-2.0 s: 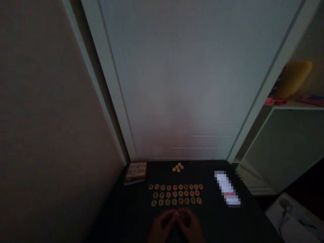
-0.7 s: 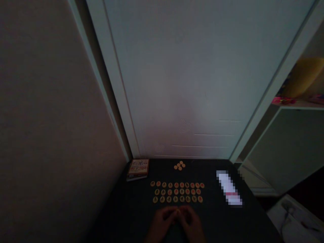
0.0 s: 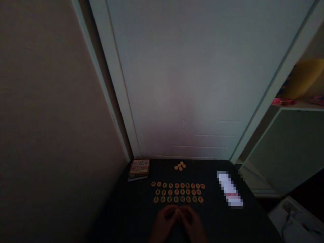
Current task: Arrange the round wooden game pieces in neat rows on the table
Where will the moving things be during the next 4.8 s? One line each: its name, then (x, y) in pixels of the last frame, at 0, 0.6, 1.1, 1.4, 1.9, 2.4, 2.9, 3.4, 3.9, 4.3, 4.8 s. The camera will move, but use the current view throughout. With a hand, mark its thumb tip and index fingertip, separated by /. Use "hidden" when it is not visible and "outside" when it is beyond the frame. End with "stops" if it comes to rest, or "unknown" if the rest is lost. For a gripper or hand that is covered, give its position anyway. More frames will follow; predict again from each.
round wooden game piece: (178, 211) (152, 191) stops
round wooden game piece: (184, 166) (184, 166) (184, 166) (184, 166) (185, 167) (185, 167) (180, 212) stops
left hand: (180, 212)/(181, 211) (153, 188)/(153, 189) (151, 188)/(151, 188) (150, 190)/(150, 189) (149, 191)/(149, 190) (162, 199)/(162, 198) (182, 214)/(182, 209) (179, 210)/(181, 210) (181, 217)/(182, 210) (180, 216)/(182, 210) (181, 213)/(182, 211)
right hand: (179, 213)/(177, 212) (180, 214)/(178, 214) (180, 213)/(178, 214) (181, 207)/(180, 209) unknown

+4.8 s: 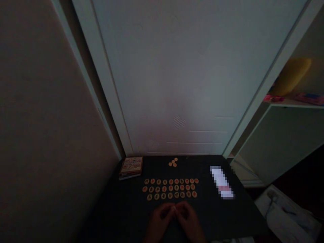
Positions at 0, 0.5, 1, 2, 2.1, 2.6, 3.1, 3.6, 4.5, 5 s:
round wooden game piece: (174, 209) (174, 209) (174, 209) (174, 210) (174, 211) (172, 210) (173, 211) (151, 198) (143, 197) (142, 198)
left hand: (175, 209)/(176, 207) (175, 209)/(178, 205) (175, 208)/(176, 207) (175, 208)/(176, 208) (174, 208)/(176, 208) (174, 212)/(176, 206) (174, 207)/(175, 209) (152, 197)/(153, 196) (141, 193)/(141, 194) (173, 208)/(173, 213)
right hand: (175, 211)/(175, 211) (175, 210)/(174, 209) (175, 211)/(174, 211) (175, 211)/(173, 211) (174, 211)/(173, 210) (174, 211)/(173, 210) (174, 213)/(173, 211) (175, 211)/(174, 210) (177, 203)/(176, 205) (174, 163)/(174, 159)

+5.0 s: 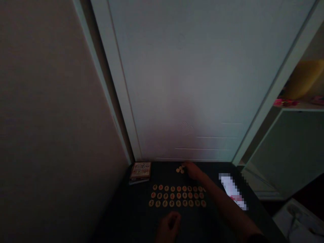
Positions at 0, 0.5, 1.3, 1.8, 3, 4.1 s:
round wooden game piece: (183, 166) (184, 167) (183, 214) (182, 219) (180, 217) (181, 216)
left hand: (182, 217)/(182, 222) (180, 215)/(182, 222) (179, 214)/(181, 215) (182, 216)/(181, 216) (182, 218)/(183, 212) (182, 219)/(183, 212)
right hand: (182, 169)/(181, 165) (184, 170)/(184, 166) (181, 217)/(180, 213) (183, 218)/(178, 213) (182, 217)/(179, 215) (183, 217)/(180, 215)

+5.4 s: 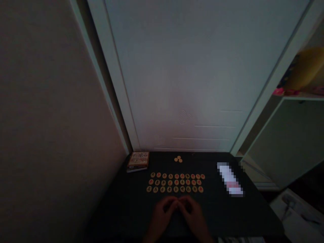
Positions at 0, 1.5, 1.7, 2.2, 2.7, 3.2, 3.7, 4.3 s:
round wooden game piece: (178, 201) (146, 174) stops
round wooden game piece: (176, 159) (176, 159) (176, 159) (176, 158) (182, 185) (179, 198) (178, 198) (180, 202)
left hand: (177, 202)/(179, 201) (145, 171)/(145, 172) (154, 167)/(155, 167) (179, 158)/(178, 155) (184, 185)/(185, 182) (180, 198)/(181, 195) (180, 200)/(182, 194) (182, 205)/(184, 199)
right hand: (178, 204)/(177, 204) (179, 202)/(177, 204) (180, 201)/(178, 204) (190, 194)/(187, 197) (187, 196)/(185, 193) (181, 202)/(179, 201) (181, 200)/(179, 199) (182, 200)/(181, 203)

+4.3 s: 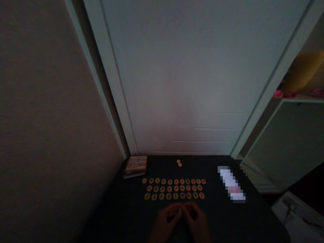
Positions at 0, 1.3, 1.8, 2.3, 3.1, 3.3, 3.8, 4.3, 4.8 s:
round wooden game piece: (180, 211) (180, 205) (180, 205) (179, 205) (143, 189) stops
round wooden game piece: (180, 165) (180, 165) (180, 165) (180, 165) (180, 165) (180, 165) (180, 165) (179, 165) (181, 203)
left hand: (183, 213)/(185, 206) (181, 207)/(181, 204) (179, 204)/(181, 206) (180, 206)/(180, 206) (147, 188)/(148, 190) (143, 186)/(144, 188) (139, 185)/(140, 186) (159, 197)/(160, 198) (177, 205)/(177, 199)
right hand: (183, 208)/(182, 211) (181, 209)/(179, 204) (181, 209)/(179, 206) (181, 210)/(178, 207) (181, 209)/(180, 208) (181, 210)/(180, 209) (184, 191)/(183, 191) (179, 159)/(179, 156) (181, 204)/(181, 200)

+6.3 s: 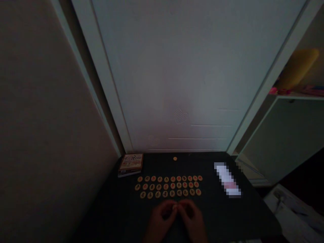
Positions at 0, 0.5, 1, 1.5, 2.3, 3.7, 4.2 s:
left hand: (179, 209)/(178, 206) (174, 204)/(176, 202) (176, 206)/(176, 204) (174, 204)/(177, 201) (177, 207)/(178, 201) (173, 203)/(174, 202) (174, 204)/(174, 206)
right hand: (178, 205)/(178, 206) (174, 210)/(174, 206) (176, 208)/(174, 205) (175, 209)/(174, 203) (178, 205)/(176, 205) (175, 162)/(174, 159) (170, 158)/(170, 155)

